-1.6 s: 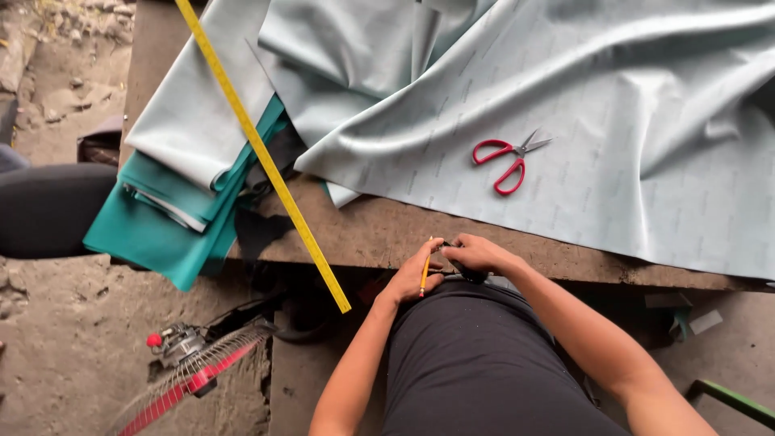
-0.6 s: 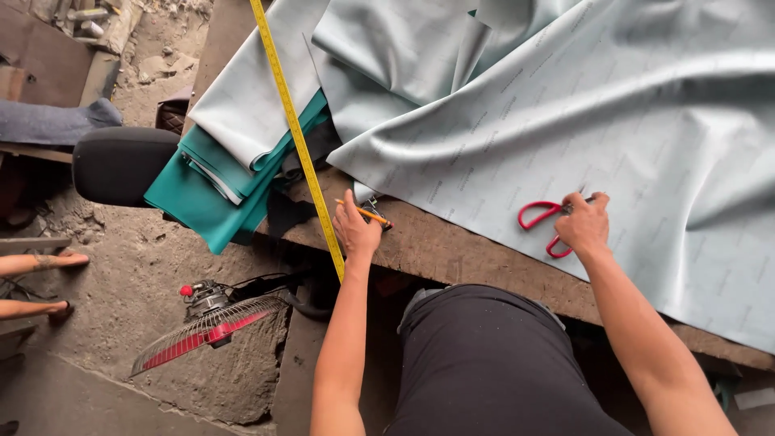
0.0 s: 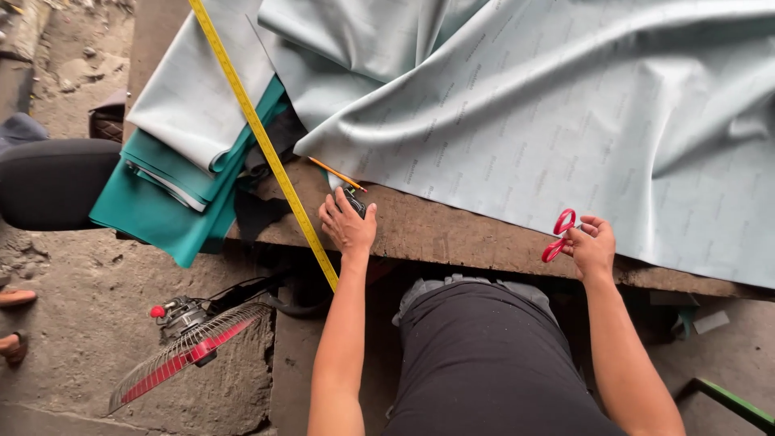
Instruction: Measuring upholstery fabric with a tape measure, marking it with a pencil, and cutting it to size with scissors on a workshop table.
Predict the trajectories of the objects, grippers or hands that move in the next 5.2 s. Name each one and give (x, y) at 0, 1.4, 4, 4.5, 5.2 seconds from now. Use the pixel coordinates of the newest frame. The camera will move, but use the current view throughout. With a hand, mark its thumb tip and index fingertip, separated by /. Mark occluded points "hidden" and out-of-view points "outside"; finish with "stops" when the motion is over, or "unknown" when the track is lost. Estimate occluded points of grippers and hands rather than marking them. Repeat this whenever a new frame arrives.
red-handled scissors: (569, 234) (640, 311) outside (596, 216) (585, 197)
black tape measure: (351, 201) hidden hidden (369, 229) (369, 229)
large pale blue-grey fabric sheet: (581, 133) (581, 133) (643, 127) (670, 131) (687, 141)
left hand: (374, 208)/(340, 191) (627, 310)/(629, 299) outside (593, 200)/(578, 222) (555, 194)/(582, 204)
right hand: (568, 234)/(584, 219) (655, 315)/(656, 303) unknown

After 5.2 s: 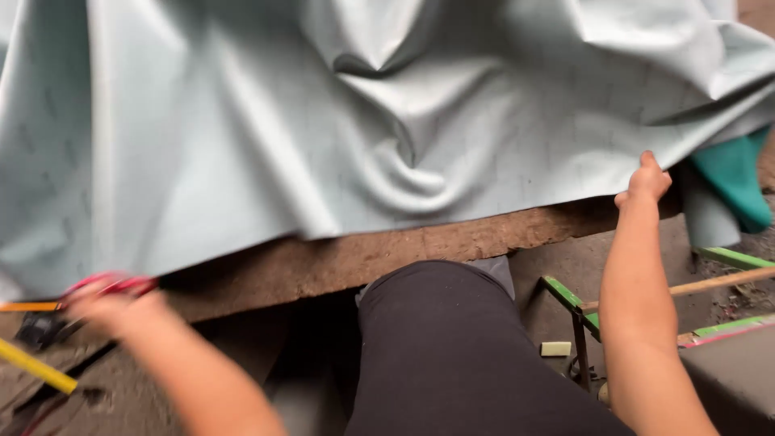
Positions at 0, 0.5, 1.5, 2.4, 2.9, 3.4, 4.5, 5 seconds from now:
red-handled scissors: (99, 291) (179, 313) (223, 129) outside (348, 158) (427, 266) (492, 306) (491, 297)
large pale blue-grey fabric sheet: (375, 109) (374, 127) (382, 52) (367, 30) (393, 70) (405, 151) (411, 197) (409, 195)
left hand: (61, 302)/(100, 297) (197, 296)/(185, 305) (237, 118)/(223, 129) outside (364, 154)/(341, 138) (446, 281)/(415, 275) (521, 336)/(495, 311) (509, 326)/(494, 306)
right hand: (647, 154)/(646, 159) (558, 261)/(555, 275) (674, 33)/(680, 26) outside (489, 170)/(502, 136) (497, 228)/(522, 181) (484, 269)/(490, 264) (483, 268)/(487, 260)

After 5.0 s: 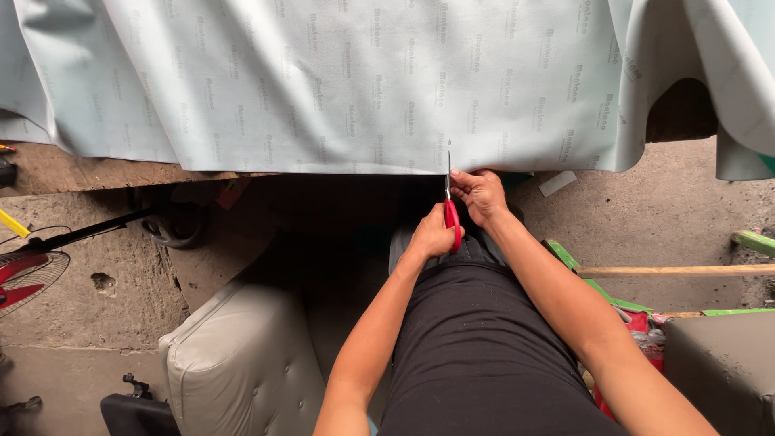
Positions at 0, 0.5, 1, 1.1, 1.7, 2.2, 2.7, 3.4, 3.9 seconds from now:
red-handled scissors: (449, 202) (448, 199) (448, 200) (449, 200) (450, 190) (451, 181) (452, 171) (451, 161) (453, 148)
large pale blue-grey fabric sheet: (375, 73) (372, 76) (372, 78) (372, 78) (373, 75) (369, 66) (369, 53) (366, 43) (367, 35)
left hand: (461, 235)/(452, 215) (461, 228)/(454, 214) (453, 229)/(452, 220) (455, 229)/(455, 220) (455, 217)/(451, 212) (462, 208)/(456, 204) (464, 198)/(457, 196) (464, 187)/(463, 197) (462, 176)/(461, 184)
right hand: (449, 172)/(457, 167) (449, 172)/(457, 167) (449, 172)/(458, 169) (449, 172)/(457, 169) (452, 173)/(459, 173) (456, 171)/(461, 178) stops

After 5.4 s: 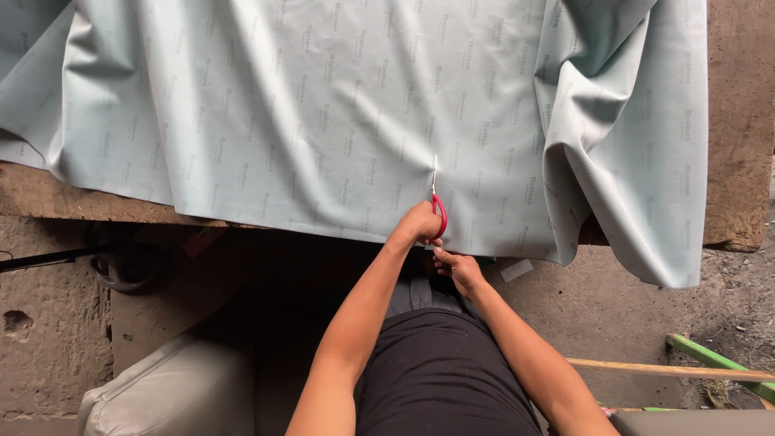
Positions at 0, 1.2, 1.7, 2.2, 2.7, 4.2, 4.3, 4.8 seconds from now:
red-handled scissors: (436, 197) (436, 194) (439, 185) (436, 175) (439, 165) (442, 138) (443, 137) (443, 125)
large pale blue-grey fabric sheet: (357, 107) (362, 113) (367, 105) (375, 93) (379, 87) (379, 75) stops
left hand: (437, 226)/(438, 230) (451, 201)/(440, 216) (449, 216)/(439, 205) (443, 205)/(438, 198) (444, 196)/(439, 185) (455, 160)/(446, 160) (448, 164)/(443, 159) (454, 149)/(449, 148)
right hand: (432, 248)/(437, 257) (424, 244)/(426, 252) (421, 244)/(428, 255) (419, 244)/(424, 256) (421, 243)/(425, 255) (411, 223)/(423, 245) stops

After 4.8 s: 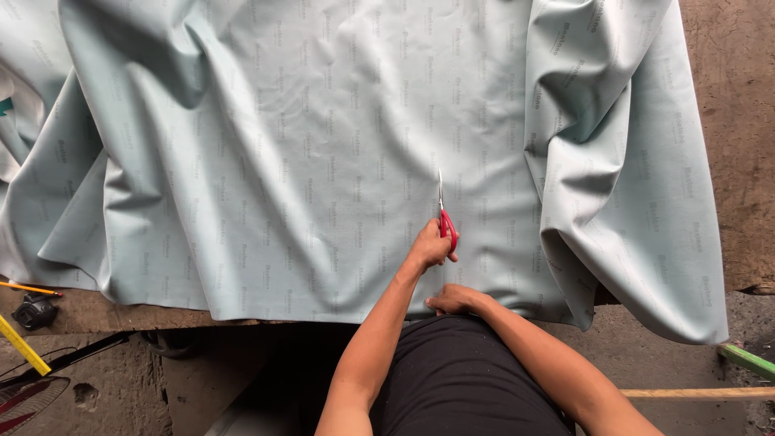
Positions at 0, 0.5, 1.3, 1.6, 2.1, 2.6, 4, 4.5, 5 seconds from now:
red-handled scissors: (443, 212) (443, 195) (442, 192) (442, 202) (442, 213) (438, 194) (443, 188) (443, 187) (441, 175)
left hand: (457, 235)/(452, 232) (454, 216)/(450, 211) (448, 222)/(447, 214) (446, 234)/(445, 223) (446, 249)/(446, 232) (446, 227)/(445, 208) (447, 219)/(448, 208) (449, 218)/(448, 208) (446, 206)/(444, 198)
right hand: (427, 301)/(439, 316) (482, 233)/(484, 227) (519, 187)/(539, 164) (515, 189)/(538, 165) (512, 189)/(538, 165) (518, 187)/(539, 165) stops

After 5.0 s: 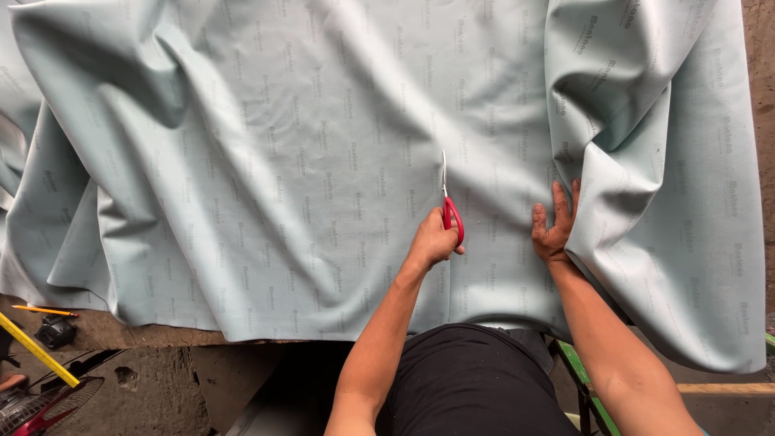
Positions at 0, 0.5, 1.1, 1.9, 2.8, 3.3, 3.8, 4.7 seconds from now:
red-handled scissors: (447, 199) (446, 185) (446, 171) (446, 151) (443, 118) (443, 108) (394, 164) (250, 298)
left hand: (452, 234)/(451, 221) (453, 214)/(448, 207) (454, 200)/(449, 193) (454, 177)/(458, 176) (450, 148)/(455, 146) (445, 145)/(452, 138) (398, 198)/(395, 182) (267, 291)/(240, 311)
right hand: (539, 204)/(554, 181) (535, 204)/(554, 182) (534, 205)/(555, 182) (421, 296)/(416, 261) (423, 286)/(411, 266) (424, 287)/(413, 266) (421, 292)/(412, 264) (517, 329)/(511, 309)

